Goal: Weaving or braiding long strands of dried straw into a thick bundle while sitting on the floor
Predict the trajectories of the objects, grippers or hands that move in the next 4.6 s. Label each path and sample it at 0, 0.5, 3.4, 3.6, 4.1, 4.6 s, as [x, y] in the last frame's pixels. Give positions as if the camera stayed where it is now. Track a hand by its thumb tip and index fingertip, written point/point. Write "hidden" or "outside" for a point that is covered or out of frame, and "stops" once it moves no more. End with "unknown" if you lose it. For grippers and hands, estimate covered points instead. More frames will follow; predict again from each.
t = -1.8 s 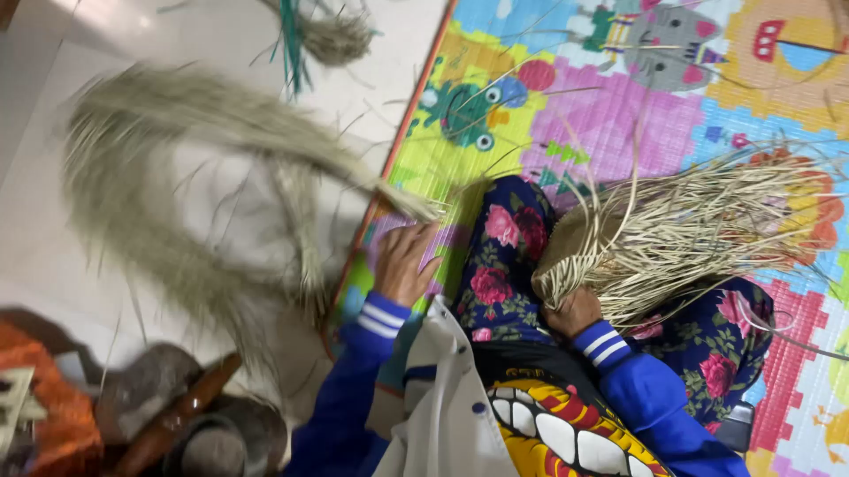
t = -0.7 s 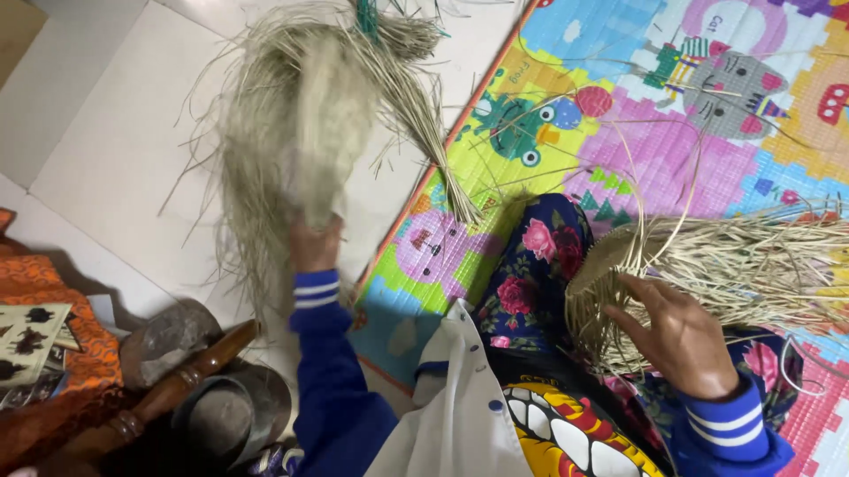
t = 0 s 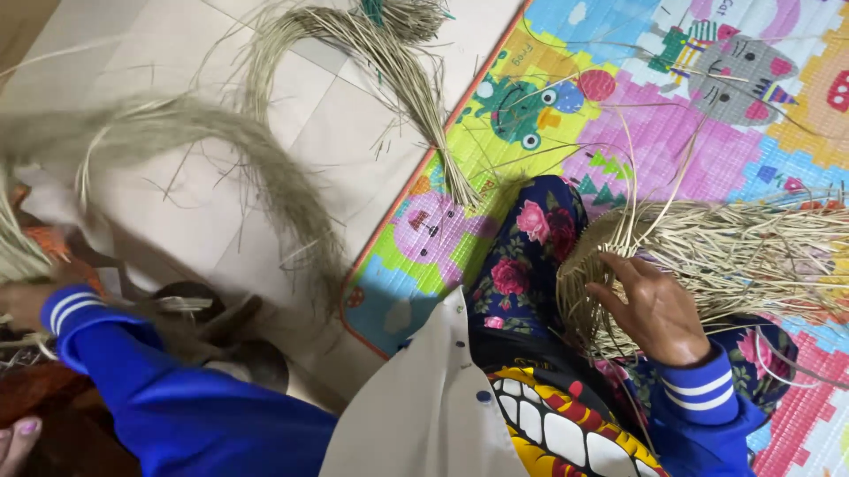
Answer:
thick bundle of dried straw: [119, 130] [173, 131] stops
slimmer bundle of dried straw: [305, 27] [305, 27] [284, 164] [412, 223] [400, 109] [413, 64]
left hand: [56, 263]/[7, 292] [393, 128]/[386, 146] [257, 123]/[240, 135] [503, 74]/[488, 118] [488, 50]/[469, 84] [388, 124]/[387, 127]
right hand: [596, 291]/[606, 251] [620, 281]/[650, 237] [539, 289]/[575, 239] [527, 353]/[625, 225] [614, 263]/[584, 215] [725, 198]/[672, 184]

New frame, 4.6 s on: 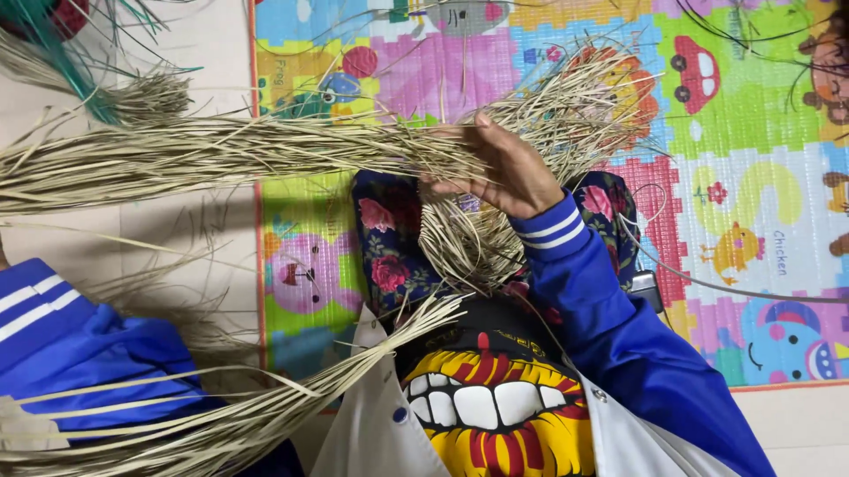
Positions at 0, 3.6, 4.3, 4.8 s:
slimmer bundle of dried straw: [146, 159] hidden [63, 429] [63, 429]
single straw strand: hidden hidden [489, 131] [405, 95]
right hand: [483, 115]/[445, 123] [496, 113]/[502, 118] [563, 120]/[567, 113] [734, 83]/[728, 71]

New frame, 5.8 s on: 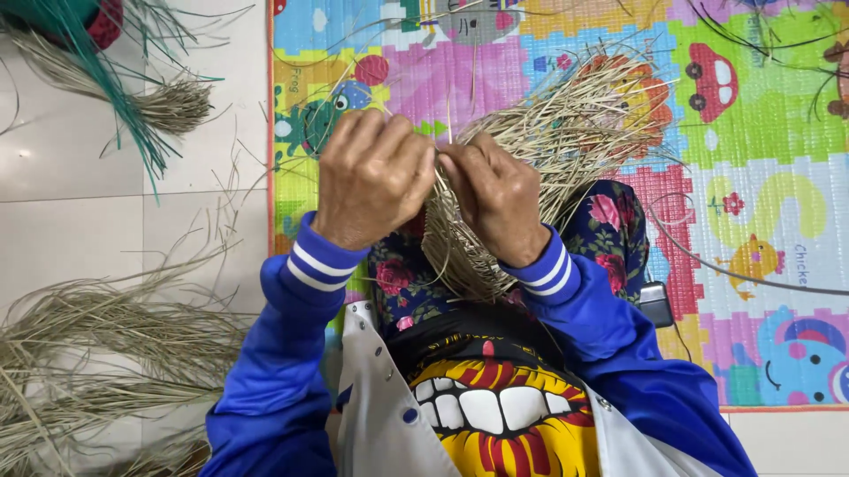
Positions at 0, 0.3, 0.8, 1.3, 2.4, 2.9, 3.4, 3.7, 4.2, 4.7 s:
partly woven straw piece: [524, 152] [512, 170] [512, 170] [512, 170] [530, 166] [514, 190] [522, 188] [524, 183] [540, 186] [540, 186]
single straw strand: [448, 126] [331, 151] [318, 160] [347, 70] [449, 133] [290, 254] [404, 170] [430, 188] [343, 189] [388, 162]
left hand: [426, 144]/[413, 149] [194, 105]/[201, 121] [177, 149]/[189, 143] [313, 86]/[310, 83] [449, 183]/[437, 190] [228, 331]/[200, 325] [368, 174]/[351, 129] [413, 191]/[409, 214] unknown
right hand: [442, 157]/[441, 152] [478, 166]/[478, 166] [500, 146]/[532, 82] [563, 146]/[600, 124] [458, 181]/[465, 184] [521, 144]/[520, 151] [432, 179]/[432, 179] [449, 178]/[447, 182] [535, 133]/[535, 133] [516, 131]/[500, 132]

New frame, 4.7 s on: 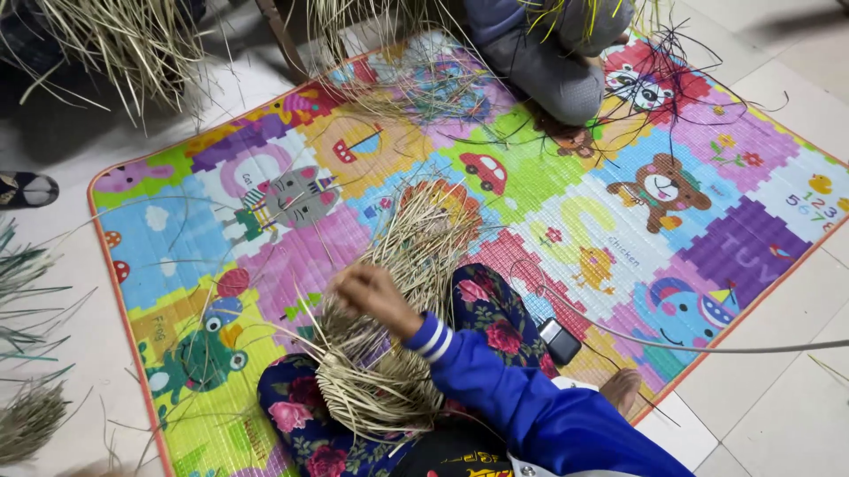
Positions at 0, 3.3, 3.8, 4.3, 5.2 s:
partly woven straw piece: [398, 305] [398, 305] [398, 305] [398, 305] [358, 304]
single straw strand: [252, 358] [186, 385] [215, 380] [200, 373] [304, 316]
right hand: [343, 283]/[334, 289] [377, 244]/[375, 245] [394, 220]/[392, 220] [400, 211]/[379, 213] [313, 334]/[317, 330]

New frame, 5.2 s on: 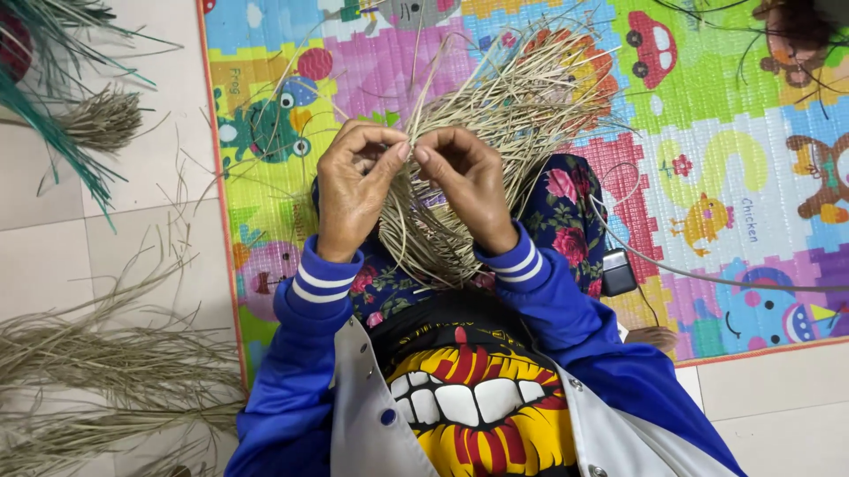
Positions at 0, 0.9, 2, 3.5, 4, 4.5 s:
partly woven straw piece: [471, 139] [481, 130] [466, 157] stops
single straw strand: [414, 126] [380, 139] [302, 187] [291, 90] [357, 65] [313, 167]
left hand: [408, 145]/[404, 138] [379, 169]/[379, 158] outside [49, 251]/[18, 259] unknown
right hand: [416, 153]/[420, 149] [392, 175]/[391, 164] [517, 108]/[518, 105] [532, 114]/[528, 115] [550, 111]/[545, 108] [499, 129]/[495, 129]

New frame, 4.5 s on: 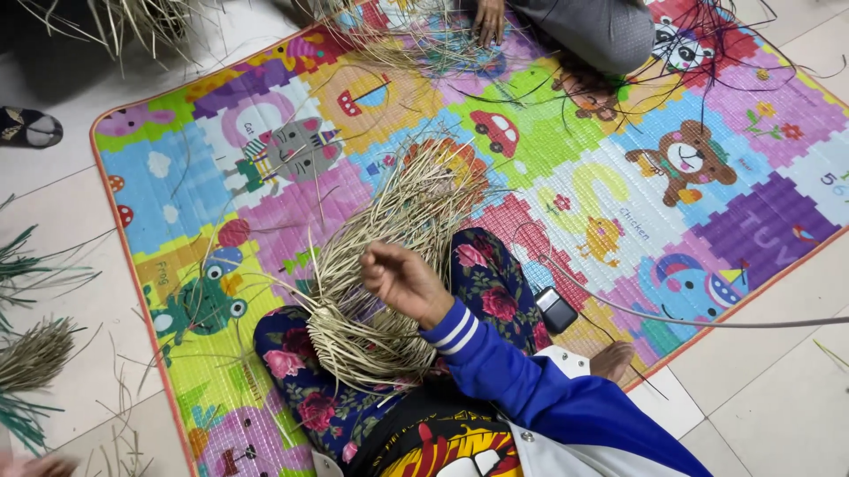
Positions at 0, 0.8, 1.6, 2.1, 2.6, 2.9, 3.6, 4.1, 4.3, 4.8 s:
partly woven straw piece: [385, 258] [385, 258] [385, 258] [368, 269] [370, 273] [377, 274] [344, 273] stops
single straw strand: [225, 338] [268, 352] [337, 331] [329, 311] [292, 352] [311, 344] [255, 356] [333, 302] [315, 303] [262, 377]
right hand: [377, 249]/[373, 250] [355, 295]/[347, 294] [366, 260]/[361, 259] [355, 291]/[356, 291] [346, 300]/[346, 301] [347, 311]/[346, 308] [350, 293]/[352, 290] [357, 286]/[356, 288] [367, 272]/[365, 274] [345, 290]/[348, 295]

